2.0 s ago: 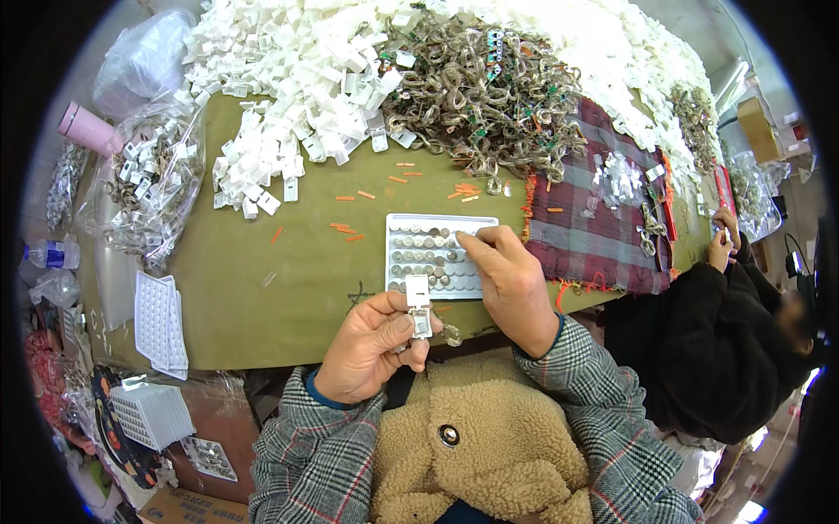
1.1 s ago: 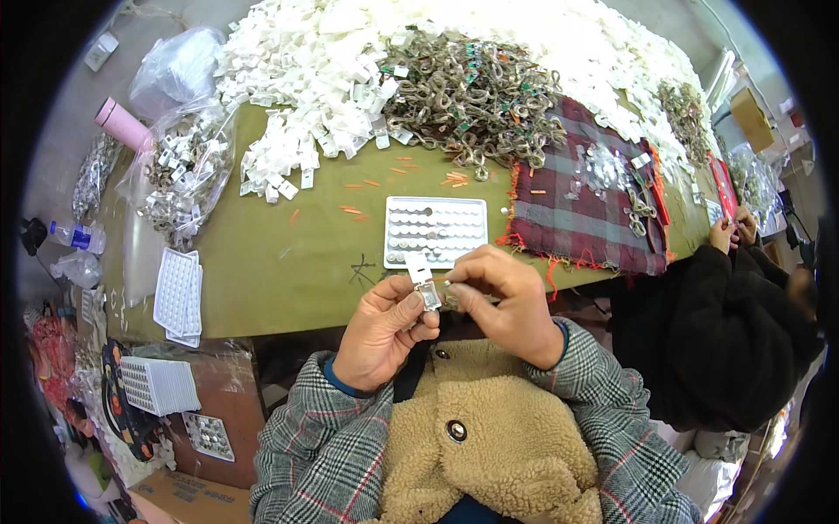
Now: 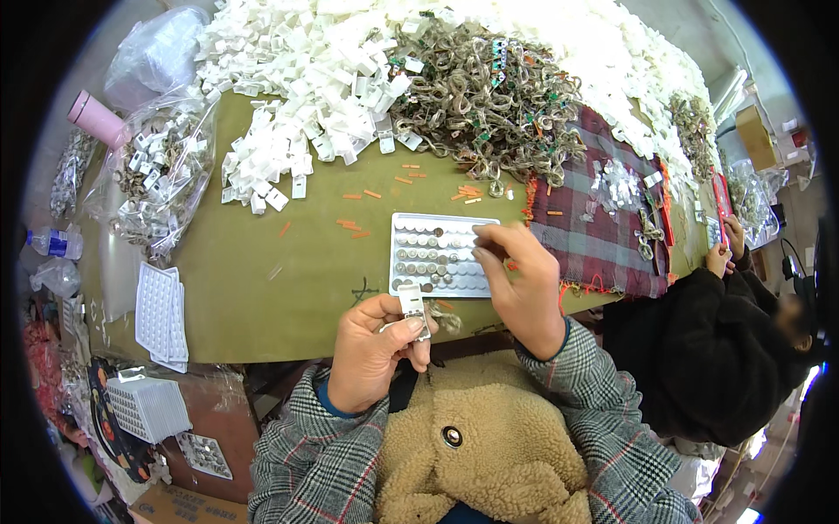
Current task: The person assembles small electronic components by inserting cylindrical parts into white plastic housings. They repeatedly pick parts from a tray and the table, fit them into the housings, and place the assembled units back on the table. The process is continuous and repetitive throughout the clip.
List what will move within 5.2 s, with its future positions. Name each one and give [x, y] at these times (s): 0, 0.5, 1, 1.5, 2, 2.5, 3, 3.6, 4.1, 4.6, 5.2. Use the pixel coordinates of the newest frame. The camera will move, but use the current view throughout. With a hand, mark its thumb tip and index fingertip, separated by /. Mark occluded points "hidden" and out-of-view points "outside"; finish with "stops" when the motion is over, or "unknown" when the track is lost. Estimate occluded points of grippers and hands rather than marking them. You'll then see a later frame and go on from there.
white hinged plastic housing with wire: [414, 312] [414, 297] [437, 310] [430, 309] [433, 318] [442, 344] [492, 346] [483, 340] [493, 350] [509, 352] [498, 358]
left hand: [413, 318]/[422, 313] [408, 307]/[421, 293] [430, 331]/[441, 314] [421, 330]/[430, 317] [432, 331]/[442, 323] [426, 329]/[449, 332] [483, 349]/[484, 335] [469, 328]/[486, 331] [489, 348]/[490, 331] [506, 355]/[508, 338] [495, 357]/[496, 343]
right hand: [480, 255]/[476, 236] [465, 253]/[462, 242] [456, 335]/[459, 326] [445, 337]/[447, 327] [466, 308]/[452, 307] [455, 367]/[451, 344] [500, 340]/[502, 326] [492, 362]/[506, 351] [590, 250]/[595, 228] [600, 250]/[598, 243] [581, 237]/[585, 230]

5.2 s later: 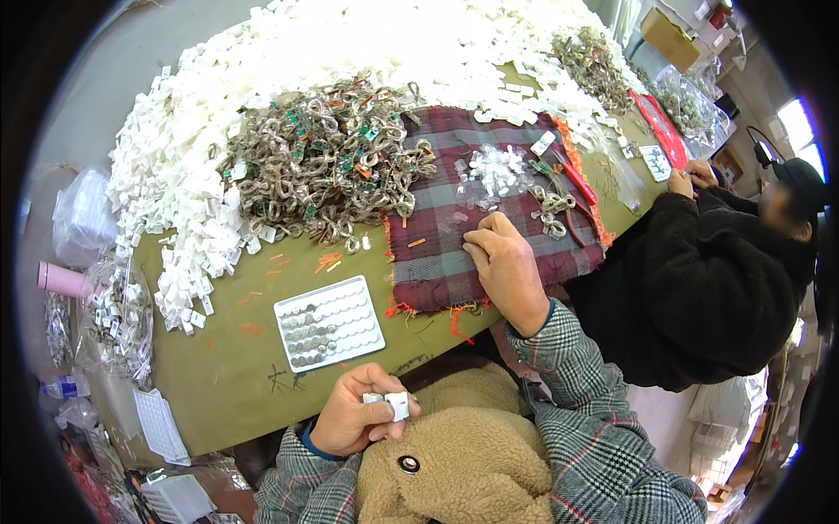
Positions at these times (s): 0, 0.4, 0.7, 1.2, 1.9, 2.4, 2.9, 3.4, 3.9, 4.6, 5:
white hinged plastic housing with wire: [396, 405] [359, 393] [347, 414] [354, 396] [287, 396] [300, 401] hidden hidden hidden hidden hidden
coiled wire with green circuit board: hidden hidden hidden hidden hidden [343, 232] [328, 255] [318, 282] [400, 399] [390, 380] [386, 364]
coiled wire with green circuit board: hidden hidden hidden hidden hidden hidden hidden [342, 297] [297, 288] stops
left hand: [391, 405]/[391, 391] [343, 396]/[353, 375] [331, 407]/[342, 393] [341, 396]/[351, 383] [273, 364]/[288, 369] [290, 369]/[305, 375] [293, 288]/[306, 277] [302, 272]/[298, 270] [320, 378]/[311, 368] [191, 318]/[183, 316] [209, 327]/[206, 309]
right hand: [471, 246]/[472, 238] [419, 331]/[412, 329] [372, 413]/[326, 402] [373, 395]/[367, 385] [369, 253]/[374, 251] [344, 240]/[347, 236] [332, 238]/[332, 236] [314, 266]/[306, 265] [371, 385]/[374, 383] [390, 369]/[387, 367] [379, 349]/[374, 347]

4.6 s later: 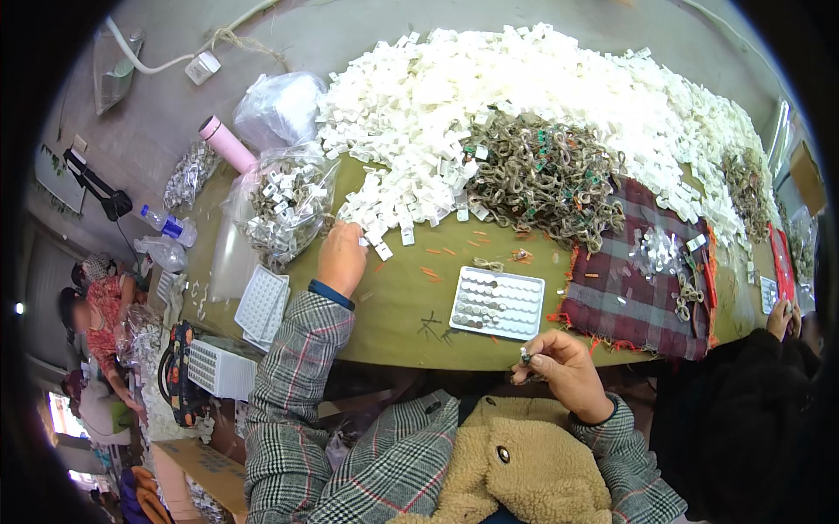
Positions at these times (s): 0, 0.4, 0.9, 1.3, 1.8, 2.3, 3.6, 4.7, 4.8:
white hinged plastic housing: hidden [384, 249] [490, 320] [483, 321] [473, 347] [476, 363] [475, 363] [451, 316] [450, 315]
coiled wire with green circuit board: [527, 367] [538, 349] [507, 343] [495, 338] [520, 364] [523, 370] [521, 370] hidden hidden
left hand: [360, 242]/[354, 235] [394, 253]/[397, 239] [488, 333]/[493, 322] [480, 333]/[487, 327] [491, 358]/[479, 341] [500, 368]/[483, 350] [495, 373]/[484, 354] [440, 319]/[458, 312] [440, 318]/[459, 312]
right hand: [533, 358]/[530, 355] [540, 335]/[535, 333] [510, 331]/[507, 332] [504, 358]/[494, 336] [509, 361]/[511, 355] [507, 371]/[511, 364] [504, 367]/[507, 370] [502, 291]/[500, 279] [503, 290]/[502, 280]

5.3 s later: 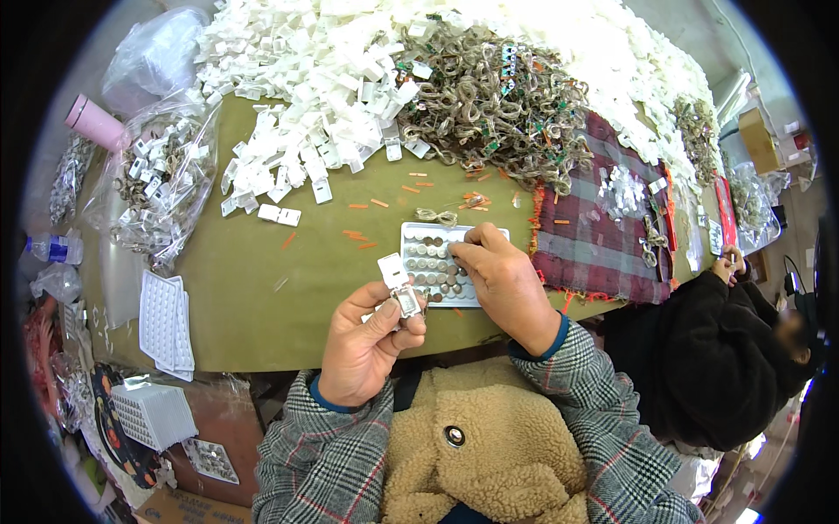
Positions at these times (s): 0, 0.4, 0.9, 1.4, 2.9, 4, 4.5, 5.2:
white hinged plastic housing: [400, 286] [417, 301] [435, 321] [410, 318] [433, 329] [507, 332] [497, 322] [480, 362]
coiled wire with green circuit board: hidden hidden hidden [439, 344] hidden [523, 344] [493, 375] [472, 391]
left hand: [385, 300]/[406, 282] [403, 319]/[419, 303] [416, 333]/[435, 318] [410, 327]/[422, 314] [432, 344]/[442, 330] [497, 321]/[507, 320] [481, 319]/[499, 302] [464, 344]/[478, 346]
right hand: [466, 261]/[459, 248] [461, 302]/[460, 289] [465, 341]/[455, 325] [480, 277]/[477, 260] [467, 352]/[457, 324] [592, 272]/[596, 266] [563, 286]/[568, 278] [502, 371]/[477, 342]

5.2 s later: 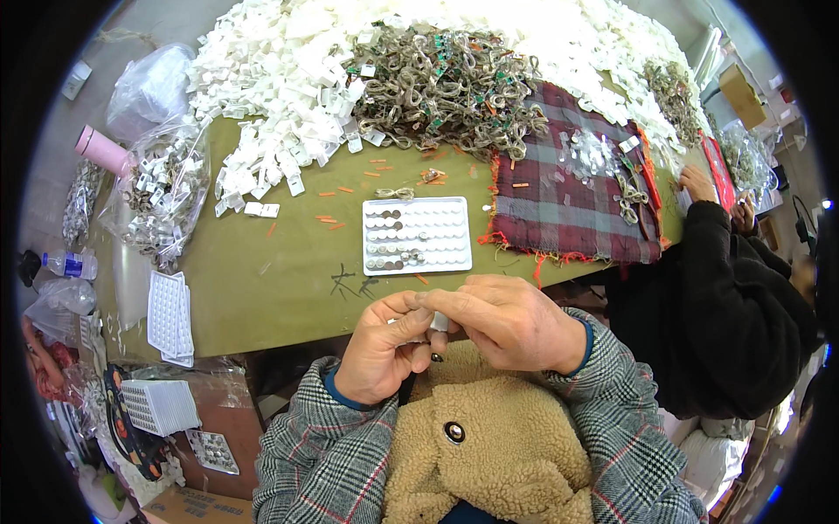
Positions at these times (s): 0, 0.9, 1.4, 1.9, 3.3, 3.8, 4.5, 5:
white hinged plastic housing: [439, 321] [388, 288] [366, 287] [380, 300] hidden hidden hidden hidden
white hinged plastic housing: [261, 210] [261, 210] [261, 210] [261, 210] [261, 210] [261, 210] [412, 255] [473, 316]
coiled wire with green circuit board: [437, 354] [414, 292] [390, 248] [423, 271] hidden hidden hidden hidden
coiled wire with green circuit board: [395, 193] [395, 193] [429, 221] [509, 259] [472, 286] [504, 284] [488, 331] [495, 344]
left hand: [423, 305]/[440, 309] [378, 278]/[399, 268] [386, 278]/[395, 267] [405, 289]/[405, 286] [463, 288]/[466, 257] [252, 220]/[251, 214] [397, 257]/[404, 242] [461, 325]/[472, 312]
right hand: [465, 330]/[426, 294] [446, 191]/[433, 187] [442, 229]/[429, 215] [504, 267]/[490, 252] [475, 290]/[475, 283] [504, 257]/[500, 254] [496, 310]/[492, 303] [499, 327]/[493, 320]

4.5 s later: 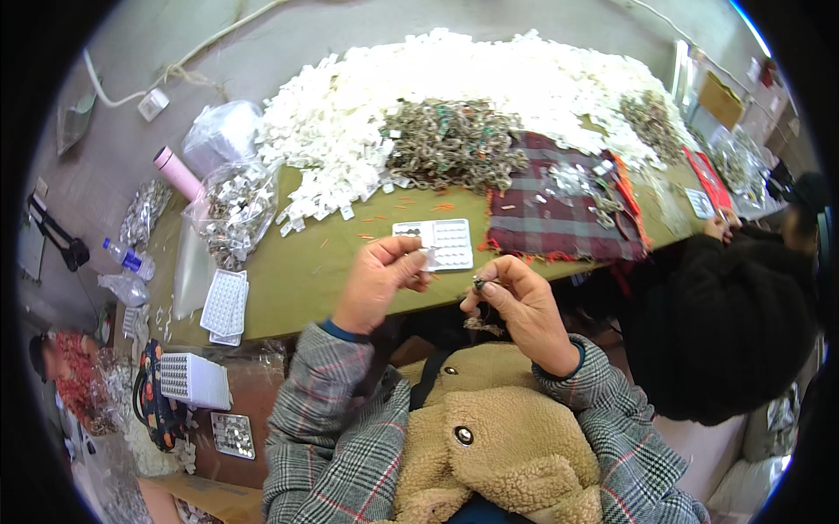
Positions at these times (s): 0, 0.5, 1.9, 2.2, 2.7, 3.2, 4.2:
white hinged plastic housing: [427, 255] [470, 291] [453, 270] [424, 309] [443, 342] [450, 306] [401, 268]
coiled wire with green circuit board: [482, 304] [491, 318] [471, 283] [465, 329] [482, 352] [460, 328] [427, 291]
left hand: [416, 255]/[422, 248] [461, 297]/[470, 290] [466, 289]/[461, 272] [438, 318]/[427, 309] [459, 353]/[448, 339] [441, 316]/[458, 309] [390, 279]/[403, 274]
right hand: [486, 283]/[483, 280] [489, 297]/[485, 295] [473, 295]/[474, 272] [462, 336]/[465, 327] [474, 352]/[482, 346] [480, 318]/[481, 309] [438, 272]/[437, 260]

